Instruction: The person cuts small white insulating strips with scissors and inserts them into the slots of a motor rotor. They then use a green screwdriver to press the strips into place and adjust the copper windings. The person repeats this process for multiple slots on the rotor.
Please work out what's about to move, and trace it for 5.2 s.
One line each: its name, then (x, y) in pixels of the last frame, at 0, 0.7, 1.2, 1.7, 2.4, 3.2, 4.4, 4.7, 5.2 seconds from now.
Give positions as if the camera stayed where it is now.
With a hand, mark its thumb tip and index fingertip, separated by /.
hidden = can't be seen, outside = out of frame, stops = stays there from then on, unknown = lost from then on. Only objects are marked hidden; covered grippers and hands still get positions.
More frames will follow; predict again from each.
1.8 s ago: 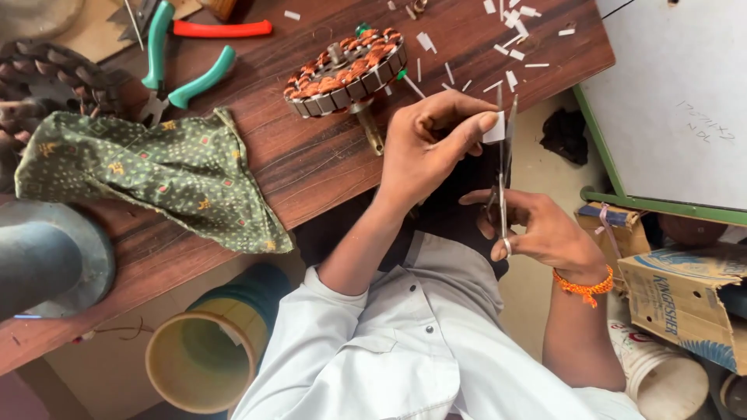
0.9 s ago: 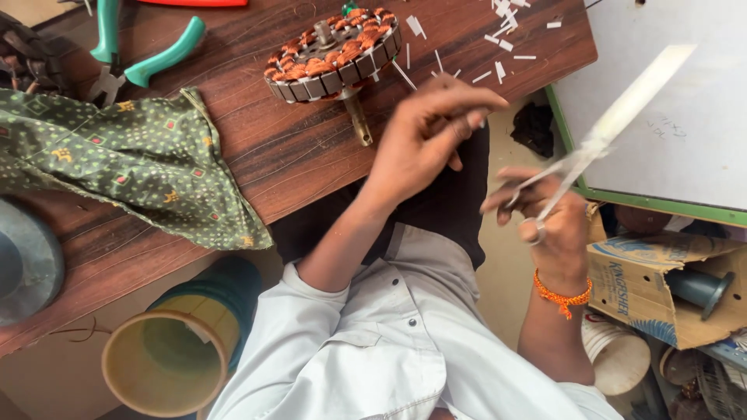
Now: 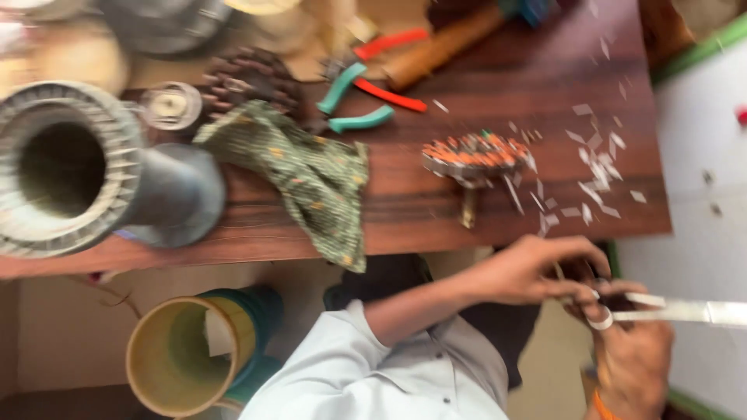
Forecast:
steel scissors: (683, 312) (680, 293) (595, 264) (555, 295) (571, 297) (553, 298) (566, 229) (566, 198) (566, 198)
small white insulating strip: hidden (599, 264) (583, 263) (560, 255) (558, 246) (565, 256) (568, 240) (575, 264) hidden
left hand: (586, 296)/(596, 277) (584, 274)/(601, 255) (571, 259)/(582, 251) (560, 247)/(561, 242) (553, 232)/(557, 230) (557, 252)/(562, 247) (556, 238)/(564, 226) (562, 258)/(572, 253) (573, 247)/(576, 240)
right hand: (589, 302)/(601, 290) (599, 267)/(617, 268) (538, 319)/(529, 288) (514, 374)/(507, 319) (539, 364)/(526, 345) (506, 366)/(511, 319) (562, 296)/(578, 268) (590, 247)/(594, 222) (583, 249)/(595, 245)

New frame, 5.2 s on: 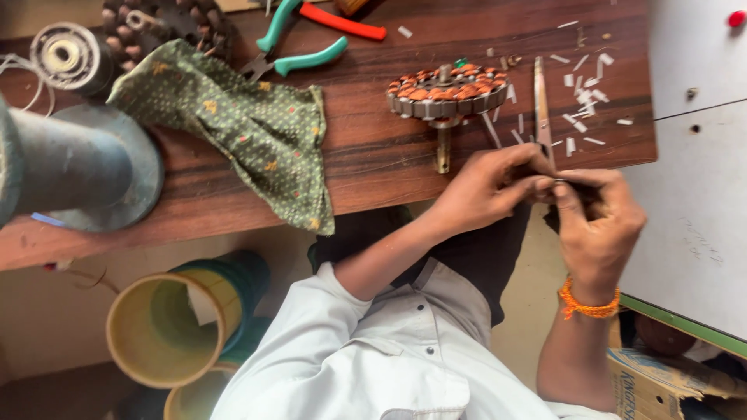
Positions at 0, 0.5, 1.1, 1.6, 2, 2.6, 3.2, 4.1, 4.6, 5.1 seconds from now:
small white insulating strip: hidden hidden hidden hidden (545, 172) hidden hidden hidden (501, 202) hidden
left hand: (550, 182)/(552, 174) (560, 184)/(564, 183) (533, 185)/(533, 181) (520, 181)/(523, 171) (535, 182)/(539, 166) (530, 189)/(534, 172) (528, 195)/(522, 196) (503, 187)/(502, 182) (499, 222)/(504, 198) (482, 229)/(465, 218)
right hand: (560, 183)/(571, 177) (575, 179)/(585, 191) (553, 181)/(558, 179) (542, 172)/(547, 167) (556, 169)/(554, 173) (545, 165)/(551, 167) (531, 185)/(543, 190) (515, 170)/(515, 169) (508, 196)/(514, 195) (489, 217)/(472, 219)

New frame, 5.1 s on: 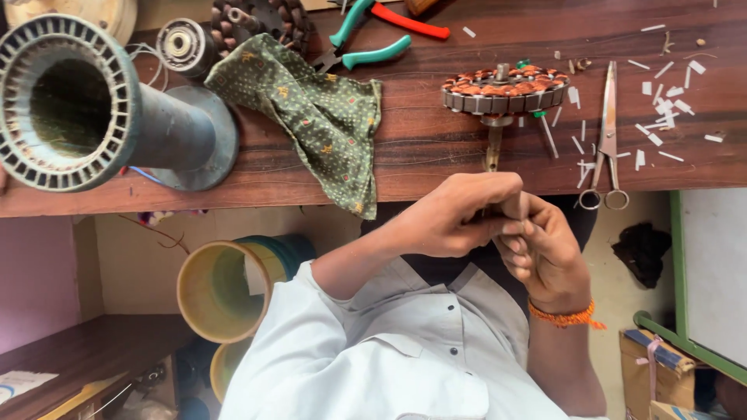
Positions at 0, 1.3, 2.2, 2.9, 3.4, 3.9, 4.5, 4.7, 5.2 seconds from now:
small white insulating strip: hidden (529, 123) (535, 102) (521, 114) (527, 125) (539, 112) (521, 131) (515, 137) (524, 150)
copper-wound motor rotor with shaft: (504, 91) (502, 101) (505, 96) (493, 108) (504, 118) (526, 104) (517, 99) (511, 124) (507, 135)
left hand: (521, 231)/(503, 217) (503, 124)/(533, 62) (519, 109)/(535, 66) (506, 120)/(519, 85) (518, 136)/(522, 94) (525, 127)/(507, 98) (512, 126)/(497, 93) (501, 158)/(518, 101) (520, 164)/(504, 111)
right hand: (534, 223)/(516, 224) (530, 122)/(543, 121) (545, 98)/(549, 98) (531, 110)/(539, 105) (539, 124)/(542, 114) (553, 121)/(551, 111) (535, 115)/(545, 108) (509, 140)/(548, 117) (514, 161)/(541, 109)

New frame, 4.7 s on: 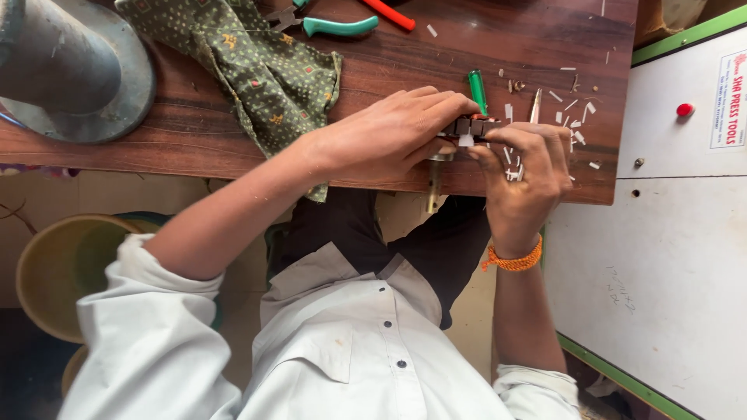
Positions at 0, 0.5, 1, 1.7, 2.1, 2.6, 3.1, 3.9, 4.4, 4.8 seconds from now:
small white insulating strip: (466, 140) (472, 153) (458, 164) (458, 166) hidden hidden hidden hidden hidden hidden
copper-wound motor rotor with shaft: (465, 127) (460, 137) (453, 145) (454, 148) (457, 149) (444, 143) (442, 144) (451, 141) stops
green-handled screwdriver: (480, 100) (480, 100) (480, 100) (480, 100) (480, 100) (480, 100) (480, 100) (611, 128) (573, 186) (538, 188)
left hand: (452, 157)/(475, 107) (465, 165)/(461, 114) (462, 175)/(452, 124) (466, 173)/(451, 131) (466, 183)/(458, 136) (452, 182)/(441, 150) (449, 186)/(441, 153) (435, 180)/(453, 134) (435, 173)/(453, 127) (439, 169)/(473, 136)
right hand: (460, 142)/(495, 126) (465, 161)/(488, 119) (455, 170)/(476, 129) (451, 167)/(472, 142) (459, 180)/(479, 152) (446, 182)/(462, 153) (496, 172)/(494, 148) (622, 137)/(636, 115) (554, 199)/(614, 177) (518, 193)/(544, 169)

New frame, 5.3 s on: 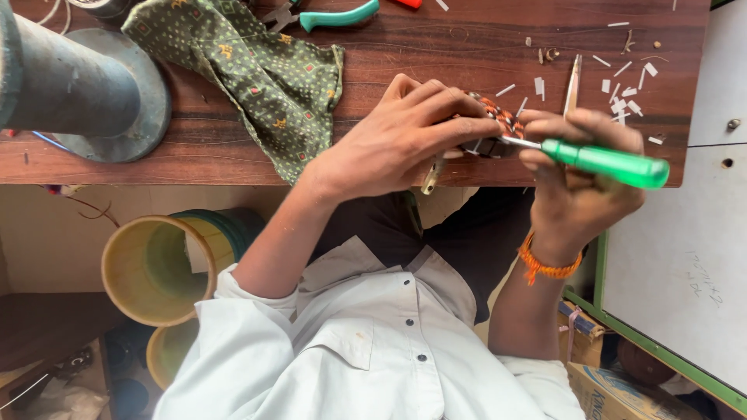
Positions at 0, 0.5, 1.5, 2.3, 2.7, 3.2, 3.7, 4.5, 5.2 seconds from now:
copper-wound motor rotor with shaft: (469, 127) (474, 127) (479, 128) (472, 109) (470, 109) (474, 116) (477, 115) (484, 116) (478, 113)
green-handled screwdriver: (568, 154) (563, 165) (589, 160) (648, 199) (541, 188) (530, 148) (538, 154) (556, 151) (530, 146)
left hand: (450, 159)/(497, 123) (458, 162)/(502, 124) (466, 174)/(503, 121) (447, 144)/(508, 82) (471, 150)/(492, 97) (478, 148)/(512, 100) (485, 156)/(514, 117) (487, 149)/(516, 95) (487, 161)/(502, 110)
right hand: (533, 157)/(577, 126) (523, 156)/(549, 139) (559, 147)/(568, 130) (644, 211)/(695, 172) (532, 191)/(546, 163) (530, 165)/(535, 139) (538, 167)/(539, 138) (545, 153)/(544, 123) (530, 152)/(530, 129)

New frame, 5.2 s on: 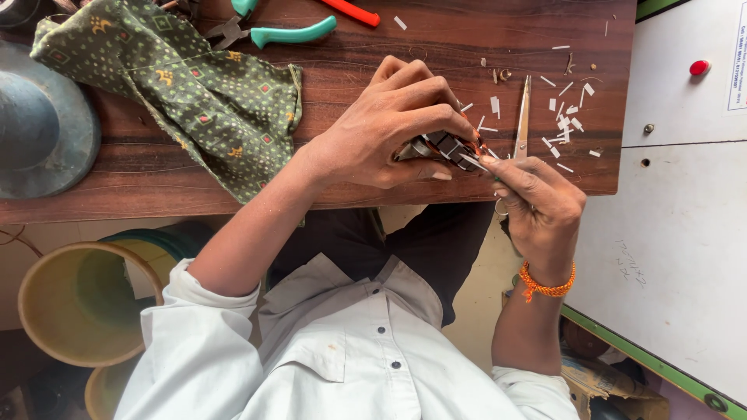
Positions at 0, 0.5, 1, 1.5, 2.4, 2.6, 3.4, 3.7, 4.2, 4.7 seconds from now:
copper-wound motor rotor with shaft: (441, 140) (442, 145) (445, 144) (446, 148) (437, 143) (443, 144) (453, 110) (459, 133) (390, 132) (377, 147)
green-handled screwdriver: (490, 171) (509, 185) (515, 188) (493, 165) (507, 163) (512, 166) (533, 181) (505, 162) (489, 179) (427, 181)
left hand: (451, 185)/(464, 137) (443, 165)/(469, 126) (444, 178)/(467, 130) (439, 180)/(469, 144) (424, 182)/(452, 140) (425, 176)/(457, 140) (483, 166)/(474, 76) (457, 190)/(517, 115) (402, 158)/(394, 103) (395, 175)/(382, 90)
right hand: (490, 176)/(489, 154) (495, 190)/(503, 158) (520, 189)/(509, 171) (501, 172)/(500, 155) (506, 186)/(479, 156) (479, 183)/(471, 153) (548, 182)/(529, 156) (526, 154)/(500, 136) (505, 179)/(485, 158) (430, 191)/(439, 176)

